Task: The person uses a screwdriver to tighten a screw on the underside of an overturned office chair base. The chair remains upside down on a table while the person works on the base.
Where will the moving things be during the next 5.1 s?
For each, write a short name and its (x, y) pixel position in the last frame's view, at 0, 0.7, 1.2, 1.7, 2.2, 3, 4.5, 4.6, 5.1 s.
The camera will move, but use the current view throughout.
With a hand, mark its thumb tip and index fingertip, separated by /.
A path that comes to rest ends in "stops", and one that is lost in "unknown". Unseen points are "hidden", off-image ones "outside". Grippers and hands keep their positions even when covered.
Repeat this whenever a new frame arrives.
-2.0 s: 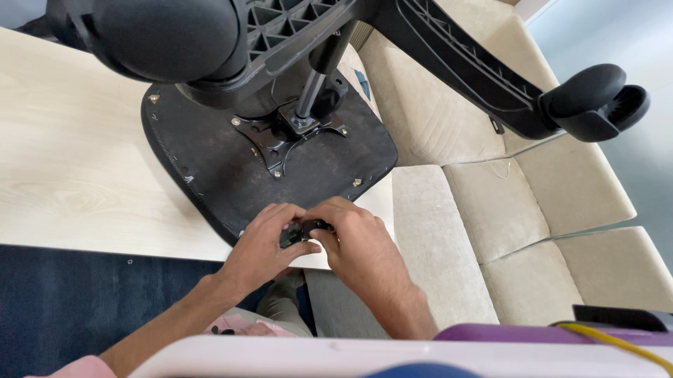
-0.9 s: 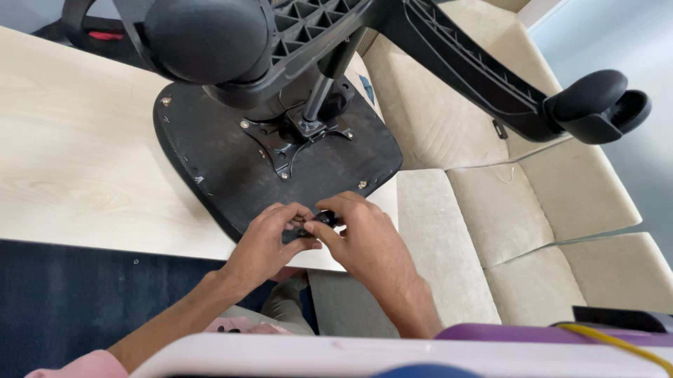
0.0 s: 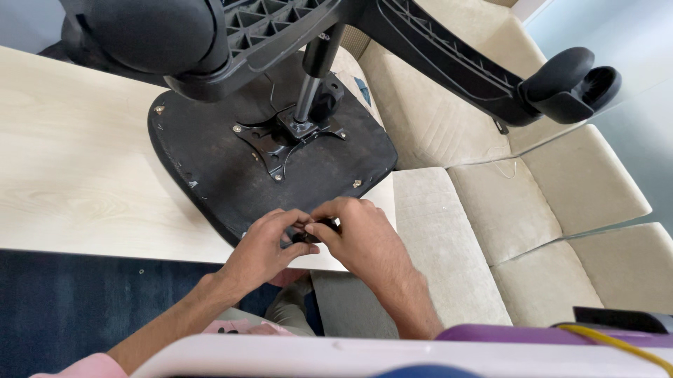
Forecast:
black-handled screwdriver: (314, 229) (322, 225) (311, 228) (317, 231) (318, 228) (312, 218) (302, 238) (302, 231) (303, 231)
left hand: (318, 253)/(312, 231) (322, 246)/(316, 222) (321, 243)/(320, 221) (322, 246)/(327, 217) (318, 241)/(318, 216) (310, 240)/(315, 218) (291, 247)/(288, 248) stops
right hand: (314, 233)/(319, 225) (337, 236)/(321, 215) (319, 232)/(307, 211) (319, 231)/(314, 218) (321, 232)/(316, 213) (307, 223)/(316, 192) (303, 236)/(303, 210) (310, 244)/(302, 221) (306, 215)/(330, 228)

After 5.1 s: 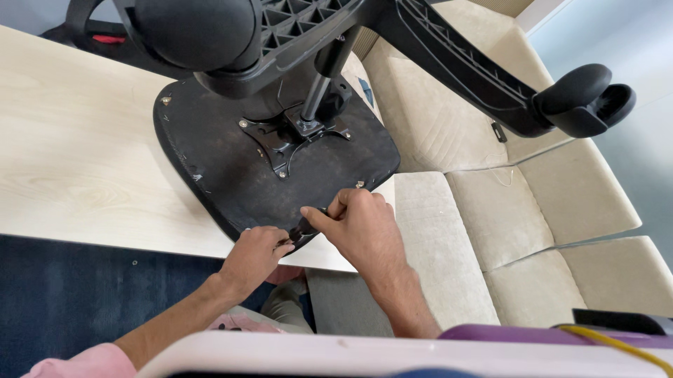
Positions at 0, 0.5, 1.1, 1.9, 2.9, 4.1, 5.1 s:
left hand: (292, 246)/(285, 246) (296, 245)/(287, 246) (294, 248)/(292, 248) (300, 250)/(289, 250) (298, 248)/(294, 243) (311, 242)/(311, 224) (317, 243)/(313, 219)
right hand: (308, 214)/(332, 227) (313, 231)/(309, 212) (307, 230)/(312, 205) (305, 209)/(340, 238) (316, 222)/(329, 216) (311, 227)/(311, 203) (306, 231)/(313, 207)

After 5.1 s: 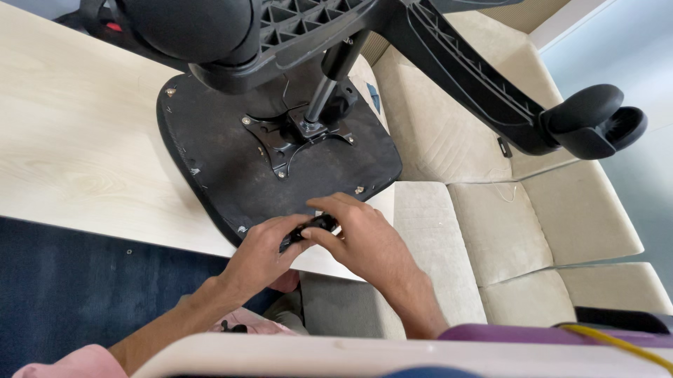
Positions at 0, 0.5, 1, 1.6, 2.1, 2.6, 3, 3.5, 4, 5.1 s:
right hand: (303, 232)/(311, 208) (312, 225)/(305, 201) (322, 223)/(315, 208) (315, 219)/(323, 207) (315, 227)/(316, 208) (319, 227)/(335, 217) (318, 227)/(338, 223) (319, 227)/(336, 221) (319, 226)/(336, 230) (321, 222)/(316, 206)

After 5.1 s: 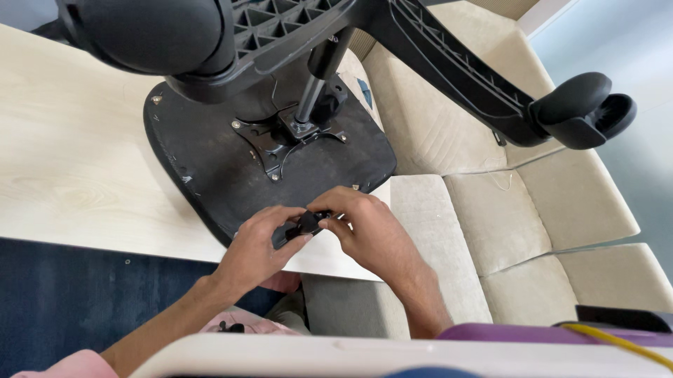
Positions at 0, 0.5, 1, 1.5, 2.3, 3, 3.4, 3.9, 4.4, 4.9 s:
left hand: (309, 239)/(305, 213) (309, 246)/(312, 228) (312, 246)/(309, 229) (318, 244)/(300, 222) (309, 241)/(307, 217) (311, 244)/(306, 231) (305, 243)/(307, 231) (308, 238)/(311, 225) (309, 231)/(302, 207) (310, 235)/(297, 221)
right hand: (316, 224)/(311, 208) (304, 223)/(321, 214) (313, 229)/(301, 214) (305, 226)/(300, 215) (306, 225)/(306, 205) (312, 237)/(304, 216) (297, 230)/(308, 211) (298, 218)/(317, 214) (312, 211)/(316, 199) (313, 219)/(320, 197)

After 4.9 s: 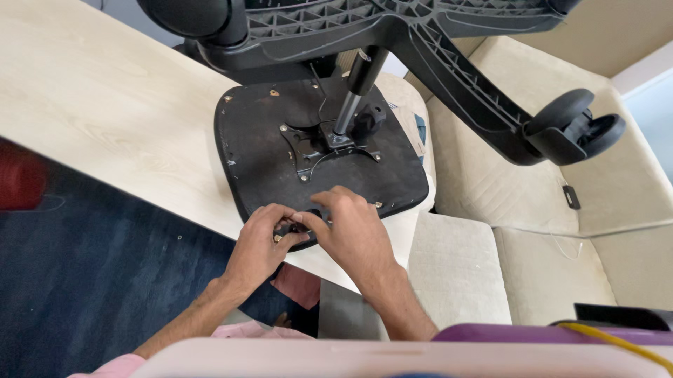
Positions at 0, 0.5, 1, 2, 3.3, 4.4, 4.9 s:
left hand: (305, 236)/(298, 221) (298, 236)/(297, 218) (305, 241)/(296, 219) (311, 234)/(306, 210) (310, 241)/(302, 221) (301, 234)/(304, 229) (289, 244)/(287, 236)
right hand: (301, 217)/(315, 200) (288, 223)/(303, 204) (297, 223)/(313, 218) (287, 206)/(305, 209) (294, 221)/(318, 223) (297, 223)/(302, 200) (295, 205)/(326, 235)

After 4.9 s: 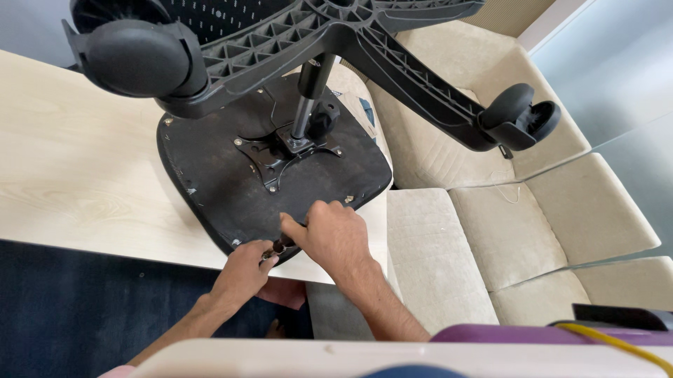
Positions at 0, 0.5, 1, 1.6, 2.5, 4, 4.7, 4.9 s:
right hand: (282, 220)/(319, 241) (314, 233)/(294, 216) (294, 222)/(325, 231) (316, 243)/(297, 226) (271, 230)/(290, 233) (296, 242)/(302, 235) (275, 214)/(307, 237) (271, 227)/(304, 244)

